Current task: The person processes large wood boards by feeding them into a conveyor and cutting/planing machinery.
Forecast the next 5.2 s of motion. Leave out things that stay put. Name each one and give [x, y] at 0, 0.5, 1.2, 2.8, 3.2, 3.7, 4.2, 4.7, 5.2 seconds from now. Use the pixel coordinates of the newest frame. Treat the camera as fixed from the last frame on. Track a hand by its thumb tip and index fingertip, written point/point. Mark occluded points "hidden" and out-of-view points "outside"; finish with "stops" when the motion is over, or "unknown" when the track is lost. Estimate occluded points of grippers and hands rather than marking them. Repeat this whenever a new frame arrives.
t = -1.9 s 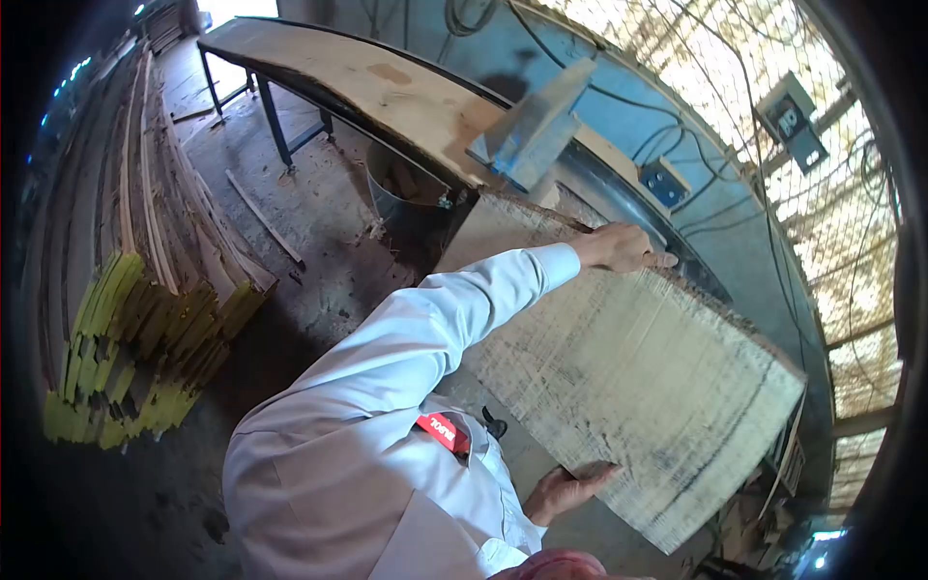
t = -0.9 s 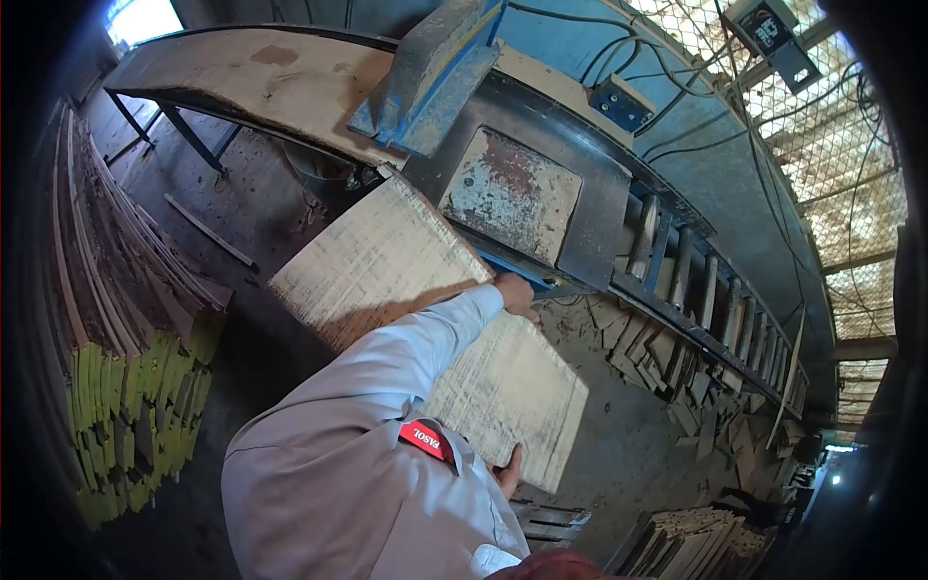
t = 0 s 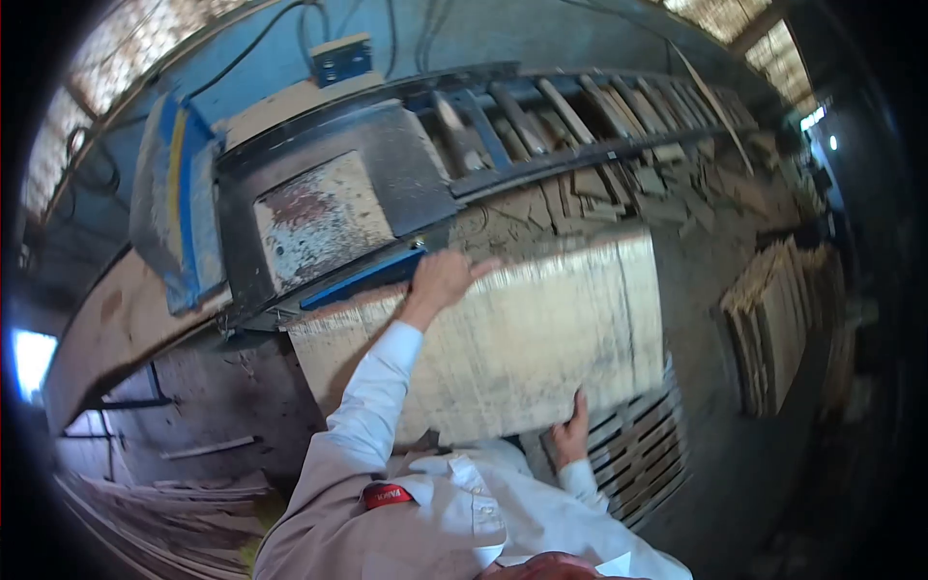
short pale rough-sawn board: [486, 345] [542, 352] [501, 358] [428, 237] [288, 298] stops
long bark-edged plank: [109, 322] [109, 322] [109, 322] [109, 322] [109, 322] [92, 346] [91, 353] [99, 354] [138, 342]
left hand: [498, 266]/[458, 282] [532, 244]/[483, 245] [510, 244]/[471, 240] [233, 353]/[238, 352] [162, 375]/[164, 372] [144, 359]/[143, 358] [143, 373]/[147, 372] [179, 372]/[184, 374] [212, 371]/[218, 370]
right hand: [575, 395]/[566, 380] [582, 379]/[574, 361] [581, 399]/[574, 377] [460, 259]/[471, 266] [264, 309]/[271, 296] [218, 325]/[225, 309] [211, 326]/[221, 310] [213, 326]/[222, 310] [225, 317]/[231, 305]

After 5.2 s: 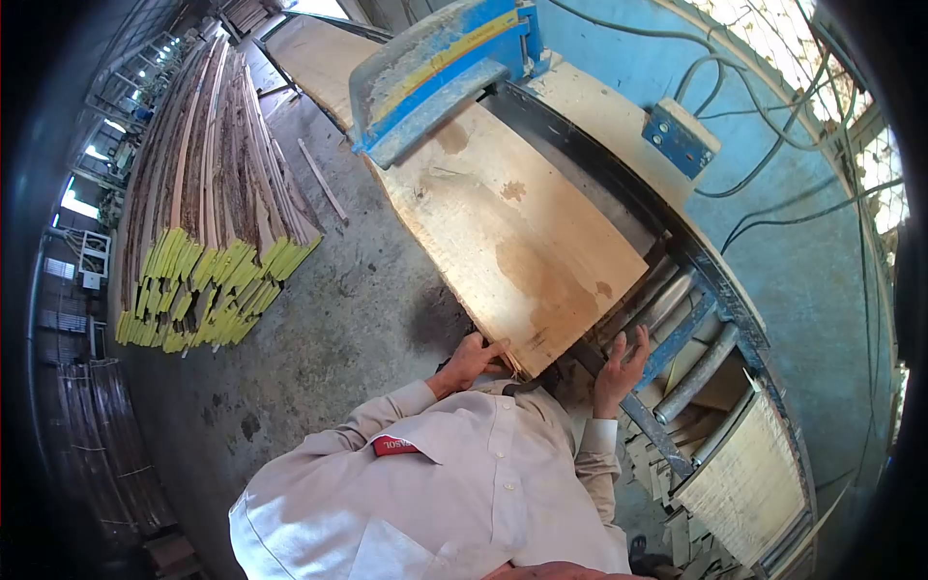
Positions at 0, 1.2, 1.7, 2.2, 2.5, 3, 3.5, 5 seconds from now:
long bark-edged plank: [428, 159] [461, 180] [460, 169] [452, 158] [447, 156] [455, 161] [468, 155] [302, 166]
left hand: [504, 340]/[504, 339] [496, 315]/[505, 316] [509, 327]/[519, 326] [511, 328]/[520, 328] [512, 330]/[519, 331] [514, 324]/[523, 329] [517, 322]/[512, 339] [376, 403]/[372, 406]
right hand: [624, 336]/[640, 328] [594, 341]/[626, 326] [603, 363]/[637, 347] [611, 364]/[644, 345] [613, 364]/[641, 344] [613, 357]/[639, 338] [592, 368]/[633, 350] [563, 390]/[610, 358]

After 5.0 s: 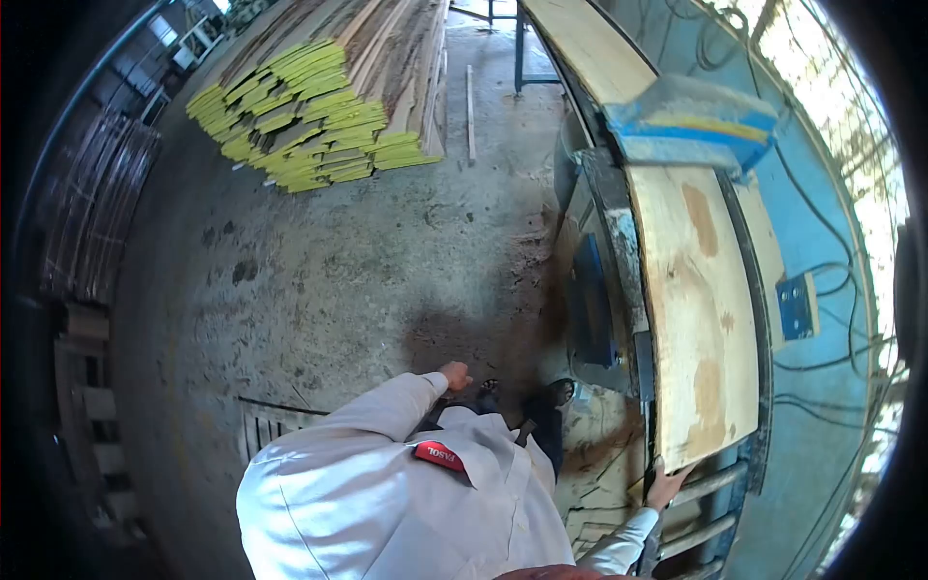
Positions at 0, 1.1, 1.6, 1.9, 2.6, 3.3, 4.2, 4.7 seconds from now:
long bark-edged plank: [667, 196] [626, 113] [662, 197] [678, 219] [684, 236] [602, 43] stops
short board with brown stains: hidden hidden hidden hidden hidden [688, 335] [691, 446] [706, 454]
left hand: [472, 381]/[461, 378] [472, 380]/[462, 377] [467, 385]/[457, 381] [474, 381]/[463, 378] [506, 391]/[494, 389] [510, 390]/[501, 393] [670, 430]/[658, 434] [657, 461]/[651, 458]
right hand: [660, 462]/[697, 456] [667, 457]/[694, 449] [658, 459]/[692, 455] [657, 459]/[688, 456] [690, 458]/[696, 456] [693, 449]/[688, 442] [679, 574]/[673, 568] [717, 507]/[721, 505]

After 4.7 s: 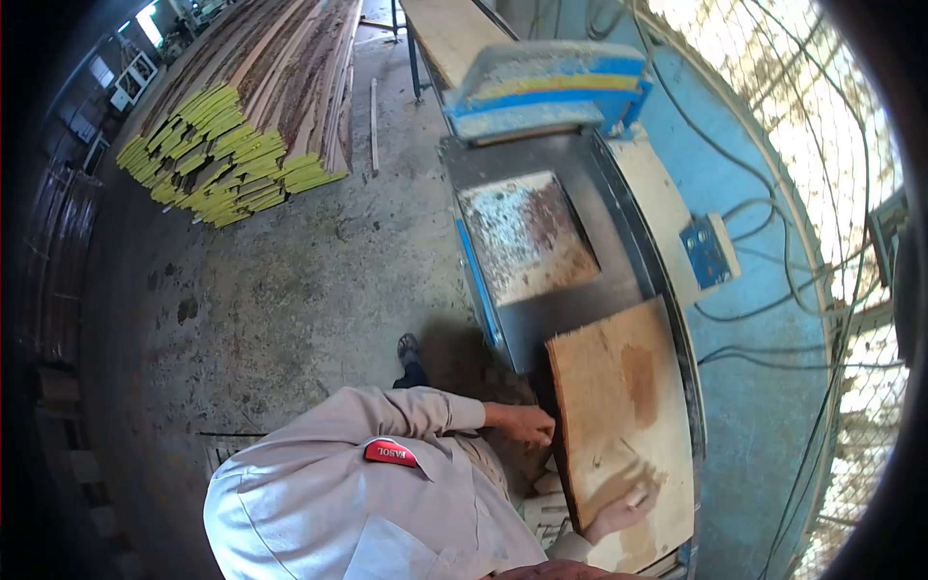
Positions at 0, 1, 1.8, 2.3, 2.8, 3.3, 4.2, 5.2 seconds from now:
long bark-edged plank: [450, 32] [450, 32] [460, 40] [456, 31] [437, 41] [425, 48] [410, 50] [333, 43]
short board with brown stains: [624, 428] [626, 402] stops
left hand: [547, 439]/[545, 438] [370, 156]/[383, 161] [449, 94]/[458, 111] [454, 99]/[458, 104] [410, 97]/[415, 106] [383, 102]/[386, 112] [370, 128]/[377, 137] [281, 90]/[287, 93]
right hand: [642, 488]/[652, 485] [385, 218]/[390, 217] [435, 156]/[437, 161] [428, 144]/[431, 150] [431, 161]/[431, 161] [437, 126]/[437, 129] [419, 127]/[417, 131] [365, 96]/[365, 104]

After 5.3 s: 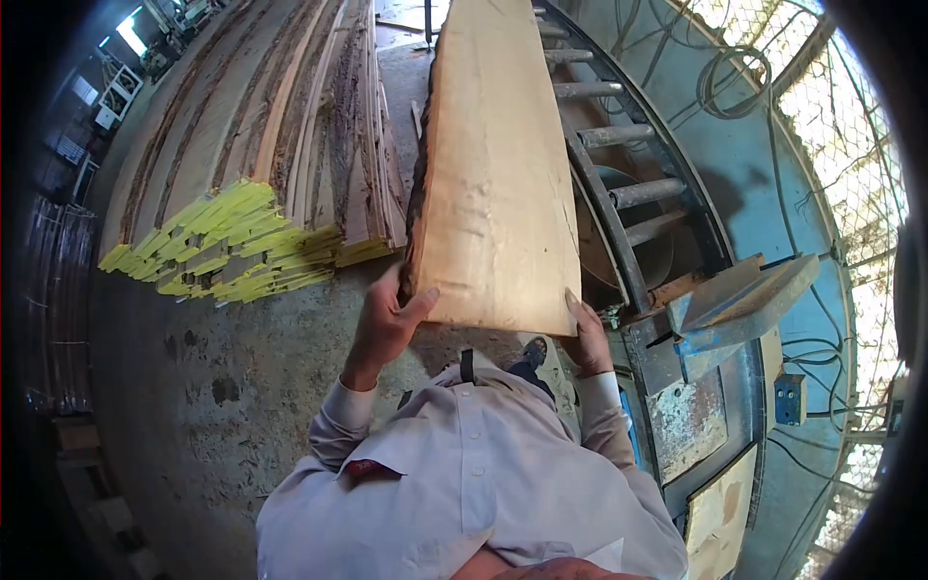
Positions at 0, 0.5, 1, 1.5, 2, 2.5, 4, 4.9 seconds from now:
long bark-edged plank: [496, 167] [510, 111] [534, 83] [554, 102] [551, 103] [575, 125] [574, 165] [604, 147]
left hand: [436, 290]/[431, 271] [501, 205]/[455, 144] [593, 214]/[540, 127] [647, 269]/[653, 203] [629, 265]/[634, 206] [612, 256]/[610, 187] [490, 309]/[490, 290] [476, 281]/[500, 277]
right hand: [572, 298]/[556, 292] [596, 269]/[575, 253] [569, 268]/[552, 259] [559, 281]/[543, 275] [559, 283]/[544, 280] [561, 282]/[535, 274] [642, 291]/[632, 282] [703, 254]/[724, 218]

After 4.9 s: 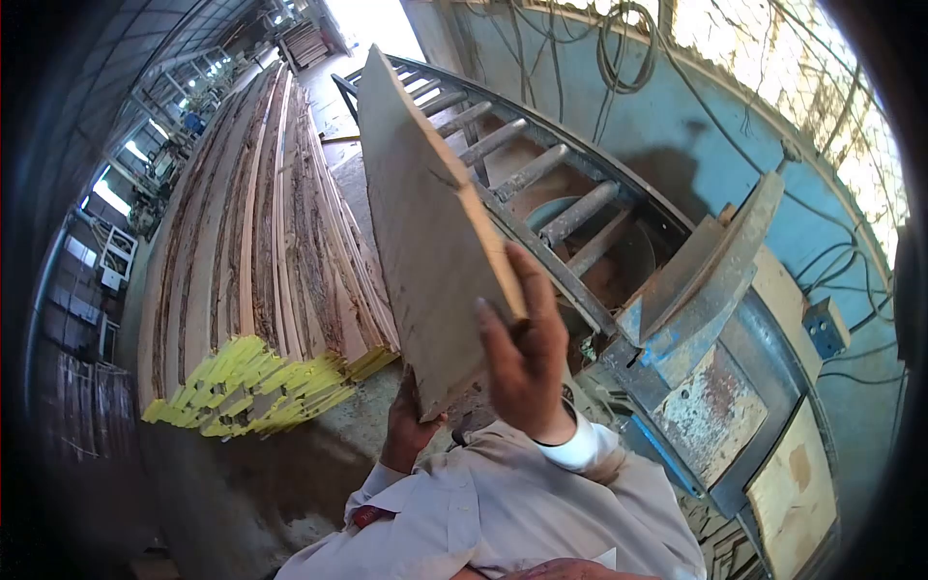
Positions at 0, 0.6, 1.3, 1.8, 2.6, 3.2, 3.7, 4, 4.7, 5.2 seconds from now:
long bark-edged plank: [428, 232] [377, 205] [410, 246] [363, 226] [369, 215] [425, 244] [449, 263] [460, 294] [583, 375] [700, 406]
left hand: [404, 377]/[429, 365] [410, 367]/[423, 350] [379, 378]/[402, 370] [364, 363]/[384, 353] [370, 382]/[388, 367] [408, 387]/[424, 390] [465, 425]/[469, 427] [477, 453]/[485, 455] [575, 523]/[579, 519] [612, 507]/[615, 502]
right hand: [487, 307]/[511, 252] [385, 332]/[417, 226] [462, 329]/[498, 252] [356, 334]/[388, 236] [357, 339]/[389, 242] [559, 353]/[557, 340] [586, 387]/[578, 376] [586, 437]/[562, 421] [638, 510]/[630, 502] [770, 525]/[752, 522]

